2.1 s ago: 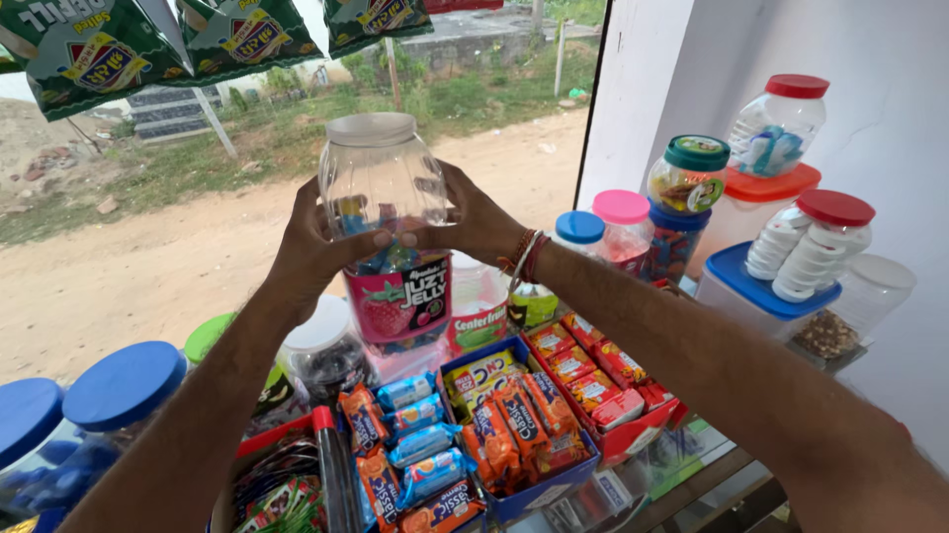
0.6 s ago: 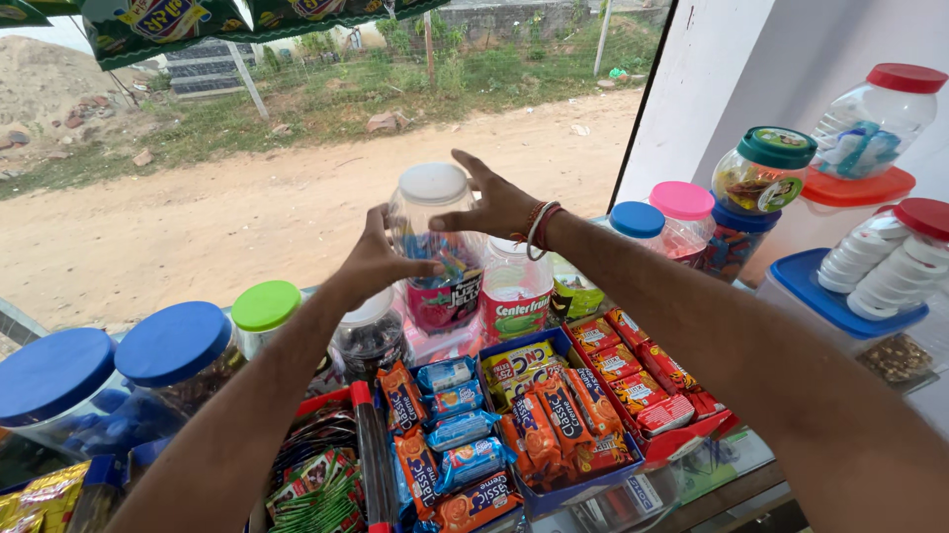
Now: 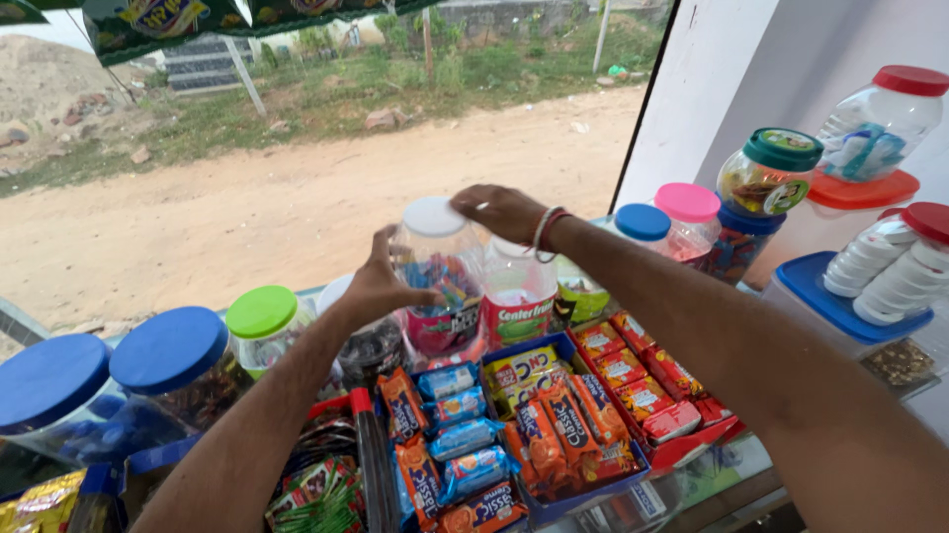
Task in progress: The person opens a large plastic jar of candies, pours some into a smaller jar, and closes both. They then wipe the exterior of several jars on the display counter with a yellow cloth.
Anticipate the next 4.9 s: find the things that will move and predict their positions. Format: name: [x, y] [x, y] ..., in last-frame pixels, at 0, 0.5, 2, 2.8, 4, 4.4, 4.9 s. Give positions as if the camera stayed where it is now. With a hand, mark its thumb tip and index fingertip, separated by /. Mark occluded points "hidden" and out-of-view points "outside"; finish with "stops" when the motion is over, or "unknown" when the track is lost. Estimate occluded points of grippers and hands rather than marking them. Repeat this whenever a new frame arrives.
Juzt Jelly jar with white lid: [439, 278] [407, 219] [517, 277] [521, 285] [555, 292] stops
Centerfruit candy jar: [519, 292] [514, 289] [447, 311] [443, 291] [455, 345] [454, 335] [465, 341]
translucent white Centerfruit jar lid: [513, 246] [508, 240] [447, 259] [432, 229] [393, 249] [379, 266] [378, 297]
left hand: [439, 302]/[390, 227] [415, 246]/[348, 183] [468, 301]/[441, 235] [466, 261]/[417, 197] [423, 266]/[367, 211] [408, 272]/[333, 242] [407, 281]/[365, 283]
right hand: [457, 212]/[449, 203] [502, 281]/[495, 220] [499, 249]/[505, 197] [503, 261]/[508, 199] [418, 351]/[449, 216] [418, 368]/[438, 230] [432, 387]/[426, 258]

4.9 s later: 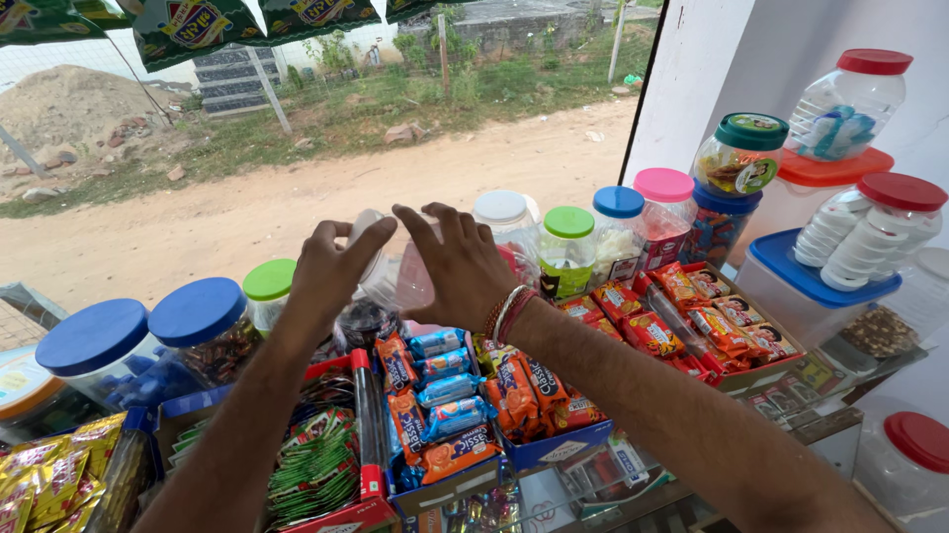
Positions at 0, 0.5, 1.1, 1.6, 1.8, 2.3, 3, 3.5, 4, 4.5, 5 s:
Centerfruit candy jar: [433, 275] [427, 277] [406, 242] [405, 255] [413, 245] [453, 258] [445, 291] [440, 292] [444, 288] [441, 292] [452, 286]
translucent white Centerfruit jar lid: [365, 241] [364, 255] [310, 237] [328, 246] [328, 246] [378, 339] [392, 375] stops
left hand: [387, 228]/[358, 239] [386, 260]/[355, 235] [325, 243]/[303, 210] [352, 280]/[324, 208] [343, 260]/[321, 214] [352, 319]/[386, 326] [322, 349]/[342, 326] [311, 358]/[329, 327] [322, 351]/[334, 339] [340, 338]/[342, 319] [337, 342]/[346, 328]
right hand: [409, 318]/[400, 206] [417, 339]/[410, 208] [492, 221]/[479, 247] [490, 235]/[458, 249] [503, 236]/[478, 238] [539, 255]/[508, 252] [500, 271]/[527, 260] [489, 268]/[521, 258] [498, 268]/[525, 260] [489, 269]/[526, 256] [499, 266]/[533, 258]

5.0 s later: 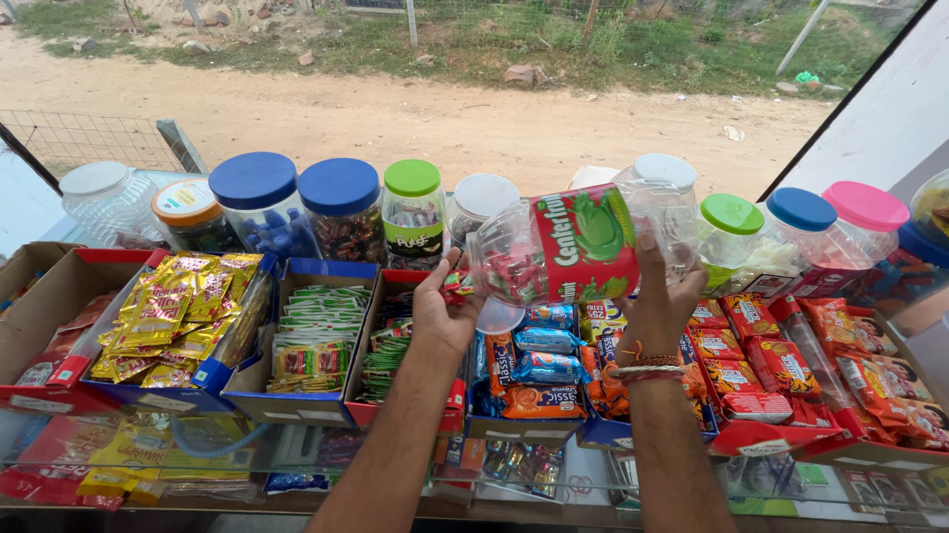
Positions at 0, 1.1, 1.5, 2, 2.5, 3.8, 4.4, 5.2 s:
Centerfruit candy jar: [581, 246] [581, 261] [565, 264] [564, 264] [567, 243] [603, 165] [613, 157] [607, 151]
handful of red wrapped candies: [457, 287] [451, 269] [450, 261] [446, 268] [444, 287] [504, 264] [492, 242] [445, 215]
left hand: [443, 263]/[454, 252] [428, 241]/[434, 223] [445, 239]/[452, 207] [443, 251]/[448, 208] [424, 256]/[432, 247] [527, 225]/[526, 227] [514, 187]/[512, 200] [449, 180]/[455, 179]
right hand: [648, 241]/[680, 244] [659, 261]/[648, 261] [653, 270]/[635, 269] [649, 275]/[624, 272] [650, 249]/[656, 257] [679, 128]/[702, 131] [712, 129]/[695, 144] [728, 145]/[689, 165]

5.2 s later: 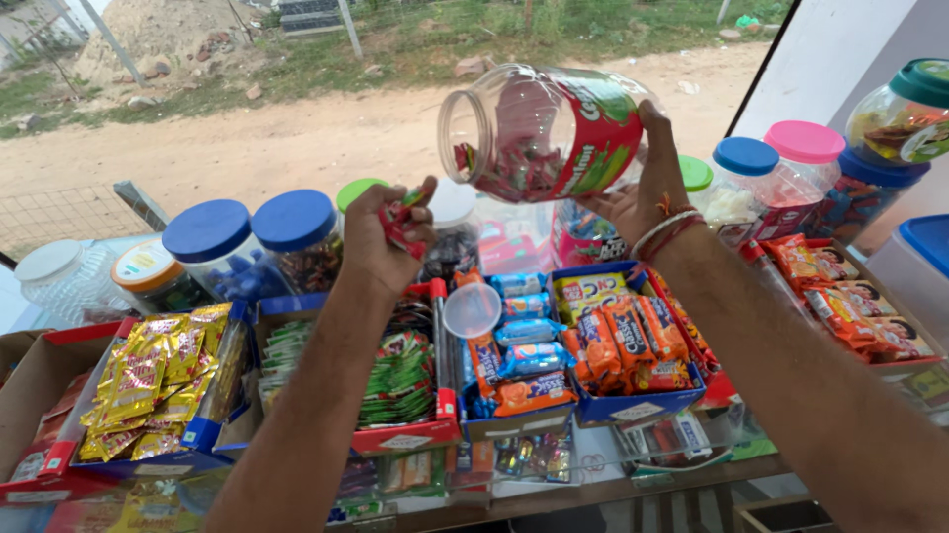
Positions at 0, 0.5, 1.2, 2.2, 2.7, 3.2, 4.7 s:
Centerfruit candy jar: [546, 133] [527, 154] [533, 167] [529, 148] [533, 129] [528, 155] [492, 203]
handful of red wrapped candies: [402, 224] [402, 233] [400, 209] [417, 201] hidden hidden [396, 270]
left hand: [399, 189]/[405, 187] [396, 196]/[413, 189] [435, 201]/[430, 200] [452, 212]/[457, 188] [459, 198]/[437, 197] [446, 217]/[432, 216] [392, 220]/[396, 240]
right hand: [653, 108]/[626, 133] [626, 133]/[582, 155] [617, 133]/[593, 145] [614, 110]/[598, 124] [622, 90]/[626, 103] [616, 119]/[607, 137] [573, 194]/[527, 207]

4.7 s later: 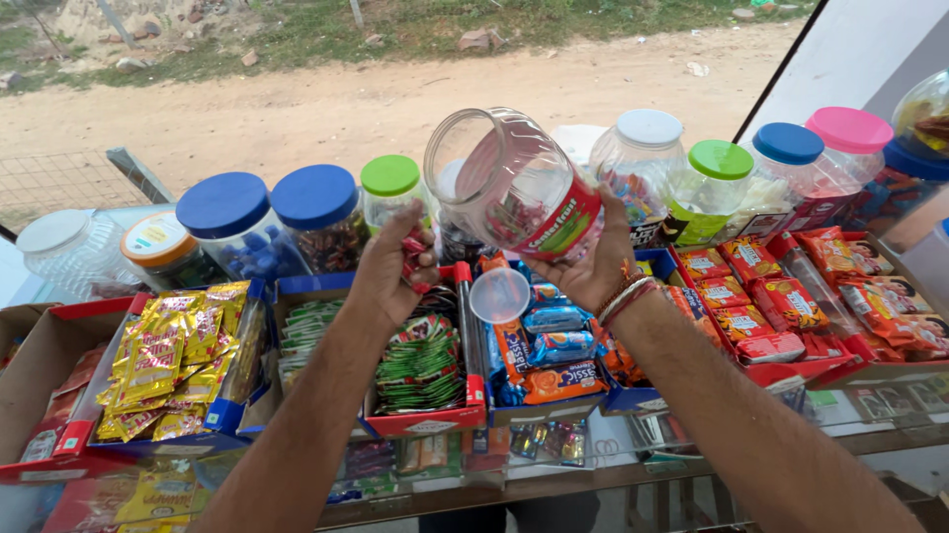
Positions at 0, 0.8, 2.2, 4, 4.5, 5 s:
Centerfruit candy jar: [519, 188] [487, 154] [571, 223] hidden hidden [651, 135]
translucent white Centerfruit jar lid: [500, 295] [500, 295] [602, 147] hidden hidden [790, 5]
handful of red wrapped candies: [415, 255] [395, 114] hidden [721, 260] [710, 287] [710, 287]
left hand: [414, 202]/[417, 223] [448, 119]/[442, 114] [568, 202]/[570, 187] [733, 274]/[715, 263] [667, 222]/[679, 222] [530, 164]/[599, 173]
right hand: [609, 182]/[554, 193] [558, 211]/[533, 231] [589, 197]/[617, 137] unknown

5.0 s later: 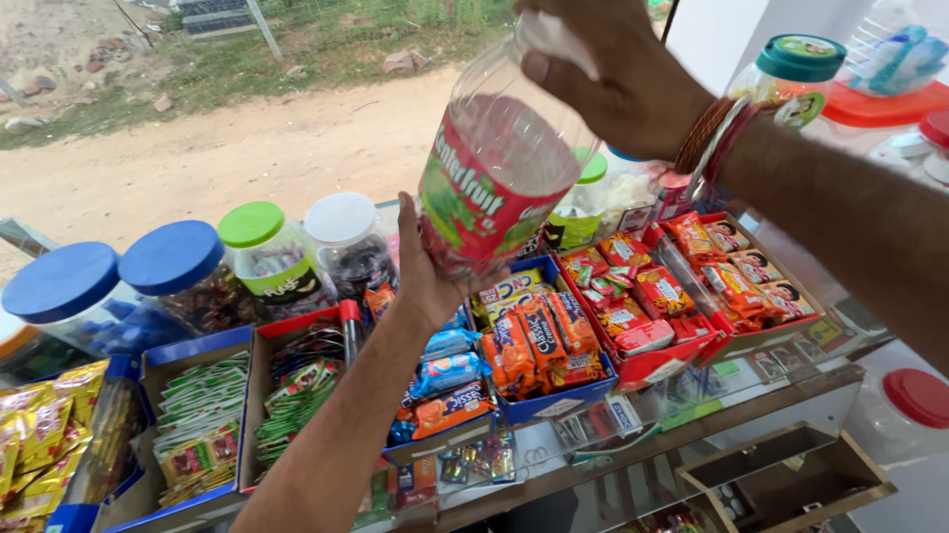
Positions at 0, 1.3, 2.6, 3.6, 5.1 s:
Centerfruit candy jar: [497, 160] hidden [440, 230] stops
translucent white Centerfruit jar lid: [556, 41] hidden [433, 183] stops
handful of red wrapped candies: [605, 281] [605, 281] [605, 281] [607, 282] [484, 164]
left hand: [397, 199]/[475, 197] [365, 207]/[345, 183] [418, 231]/[405, 210] [589, 305]/[595, 274] [445, 214]/[415, 177]

